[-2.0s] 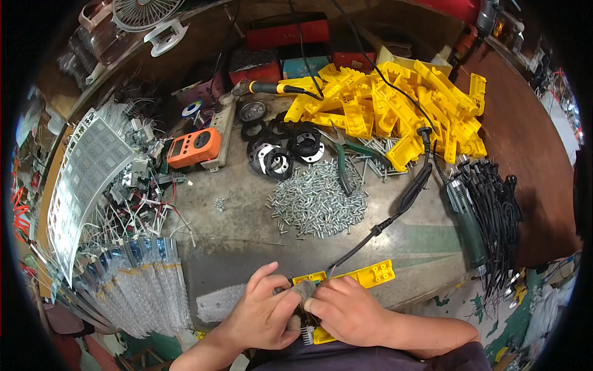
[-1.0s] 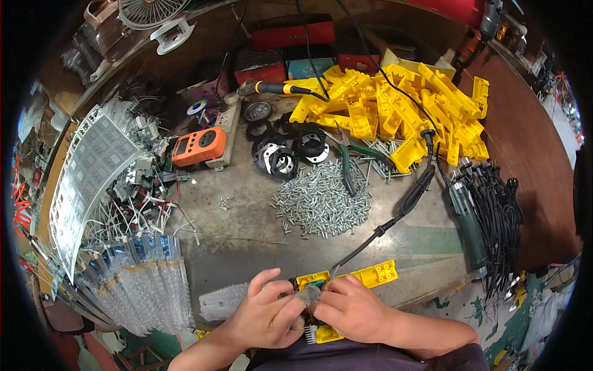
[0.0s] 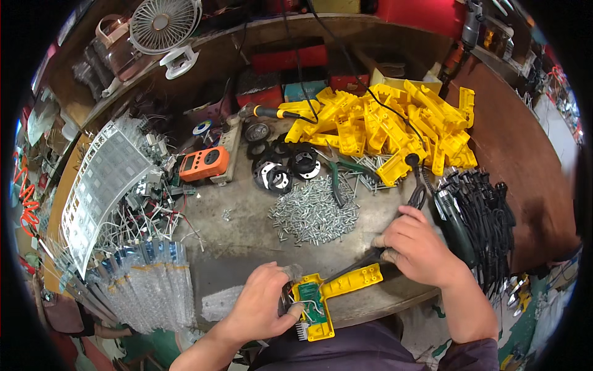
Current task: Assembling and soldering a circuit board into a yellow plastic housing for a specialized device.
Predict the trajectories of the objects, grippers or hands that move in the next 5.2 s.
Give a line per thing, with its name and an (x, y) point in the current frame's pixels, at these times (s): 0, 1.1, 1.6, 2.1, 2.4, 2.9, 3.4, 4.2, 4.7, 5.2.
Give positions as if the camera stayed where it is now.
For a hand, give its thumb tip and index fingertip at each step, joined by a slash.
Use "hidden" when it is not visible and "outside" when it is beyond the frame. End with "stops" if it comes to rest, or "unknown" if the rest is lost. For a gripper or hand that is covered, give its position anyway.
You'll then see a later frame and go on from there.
yellow tool body with circuit board and bubble-wrapped plate: (311, 303) (313, 305) (311, 303) (311, 303) (312, 301) (304, 303) (288, 299) (280, 301) (273, 305) (273, 305)
yellow plastic housing cover: (395, 167) (389, 183) (467, 172) (425, 330) (435, 307) (387, 321) (322, 302) (312, 294) (277, 320) (298, 316)
bundled black power cord: (415, 201) (417, 239) stops
left hand: (295, 307)/(295, 275) (302, 301)/(311, 292) (308, 300)/(316, 293) (305, 303)/(317, 293) (306, 303)/(317, 290) (309, 292)/(313, 276) (284, 283)/(286, 259) (300, 282)/(304, 266) (279, 260)/(283, 248) (267, 253)/(270, 238)
right hand: (392, 251)/(383, 243) (392, 183)/(384, 173) (484, 193)/(496, 182) (479, 330)/(448, 309) (385, 325)/(381, 316) (362, 315)/(364, 285) (351, 299)/(340, 271) (318, 353)/(310, 338) (313, 359)/(309, 342) (287, 312)/(300, 309)

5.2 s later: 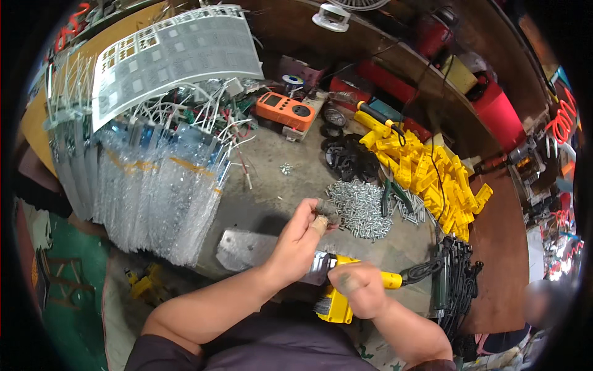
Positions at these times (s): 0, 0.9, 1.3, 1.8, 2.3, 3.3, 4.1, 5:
short silver screw: hidden hidden hidden hidden hidden (391, 260) (382, 254) (377, 267)
left hand: (322, 223)/(329, 211) (309, 311)/(353, 298) (318, 316)/(344, 281) (336, 235)/(345, 229) (342, 240)/(359, 226) (300, 332)/(312, 325) (310, 321)/(320, 315) (310, 322)/(319, 315)
right hand: (338, 282)/(335, 285) (356, 288)/(370, 272) (379, 260)/(379, 243) (386, 238)/(385, 230) (346, 329)/(348, 319) (388, 270)/(385, 255) (383, 273)/(377, 256) (390, 286)/(386, 269)

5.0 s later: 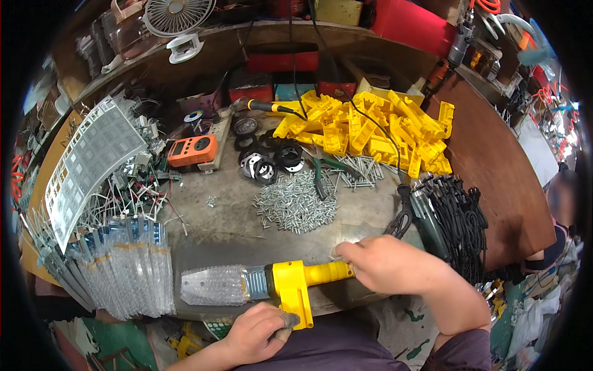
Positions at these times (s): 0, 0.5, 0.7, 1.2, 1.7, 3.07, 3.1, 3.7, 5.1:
left hand: (289, 332)/(294, 323) (267, 251)/(268, 231) (266, 233)/(269, 217) (270, 244)/(266, 220) (291, 264)/(288, 244) (292, 327)/(313, 297) (292, 327)/(313, 297) (294, 327)/(313, 297) (318, 280)/(301, 233)
right hand: (358, 270)/(344, 255) (325, 256)/(316, 243) (334, 237)/(327, 226) (320, 247)/(309, 239) (322, 237)/(312, 229) (339, 221)/(333, 212) (337, 218)/(330, 210) (355, 279)/(353, 268) (344, 242)/(338, 207)

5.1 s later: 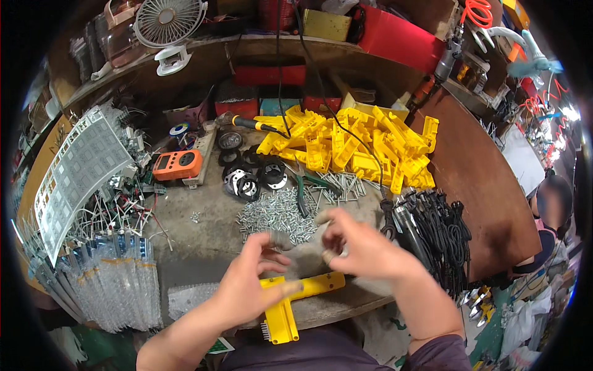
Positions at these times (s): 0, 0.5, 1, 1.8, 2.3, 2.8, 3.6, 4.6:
dark green electric screwdriver: (414, 241) (414, 241) (414, 241) (414, 241) (414, 241) (414, 241) (414, 241) (447, 243)
long silver screw: (344, 249) (331, 239) (356, 291) (341, 280) (306, 295) (298, 303) hidden hidden
long silver screw: hidden hidden (333, 300) (332, 277) (302, 267) (300, 263) (296, 256) hidden
left hand: (302, 295)/(285, 250) (307, 253)/(304, 230) (312, 265)/(315, 249) (308, 300)/(328, 280) (293, 275)/(305, 251) (299, 283)/(314, 268) (307, 262)/(304, 259) (278, 338)/(299, 314)
right hand: (327, 258)/(321, 224) (328, 255)/(332, 232) (352, 301)/(351, 290) (339, 287)/(334, 275) (323, 299)/(321, 289) (317, 310)/(313, 301) (308, 315)/(291, 297) (428, 252)/(437, 229)

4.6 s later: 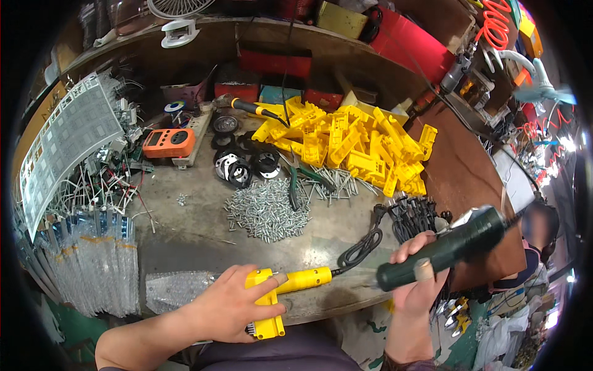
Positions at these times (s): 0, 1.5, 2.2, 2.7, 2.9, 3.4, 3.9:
yellow tool body with circuit board and bubble-wrapped plate: (250, 288) (254, 291) (263, 277) (261, 276) (261, 276) (261, 277) (261, 288)
yellow plastic housing cover: (268, 297) (270, 297) (279, 286) (276, 284) (274, 283) (273, 278) (282, 296)
dark green electric screwdriver: (440, 250) (382, 232) (374, 313) (369, 329) (346, 343) (324, 323) (386, 262)
left hand: (259, 335)/(282, 311) (264, 335)/(290, 310) (276, 318)/(297, 290) (275, 315)/(297, 285) (278, 314)/(298, 283) (283, 320)/(303, 285) (259, 314)/(254, 271)
right hand: (421, 258)/(431, 235) (346, 261)/(344, 230) (296, 336)/(317, 299) (328, 336)/(313, 310) (280, 358)/(284, 323) (294, 370)/(279, 336) (410, 245)/(394, 247)

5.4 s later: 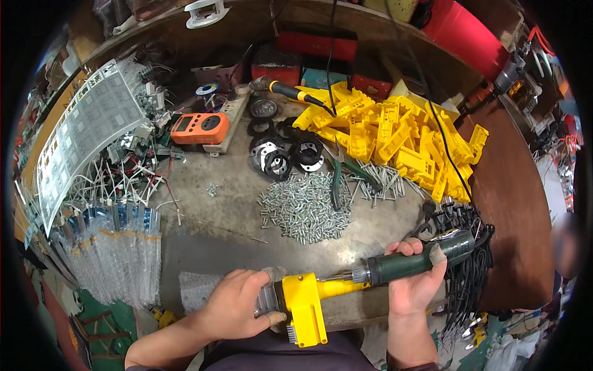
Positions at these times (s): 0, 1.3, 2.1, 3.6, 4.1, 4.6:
yellow tool body with circuit board and bubble-wrapped plate: (284, 294) (287, 291) (289, 289) (259, 290) stops
yellow plastic housing cover: (305, 302) (306, 300) (307, 304) (277, 303) stops
dark green electric screwdriver: (415, 260) (420, 242) (344, 253) (436, 271) stops
sheet of round green stickers: (216, 333) (216, 333) (216, 333) (216, 333) (205, 319) (212, 328)
left hand: (278, 317)/(269, 278) (284, 315)/(280, 270) (295, 311)/(291, 260) (213, 342)/(183, 312) (215, 327)/(199, 310) (206, 325)/(188, 316)
right hand: (442, 250)/(426, 244) (439, 229)/(424, 219) (279, 303)/(295, 254) (286, 349)/(272, 337) (217, 329)/(200, 318) (294, 340)/(299, 325)

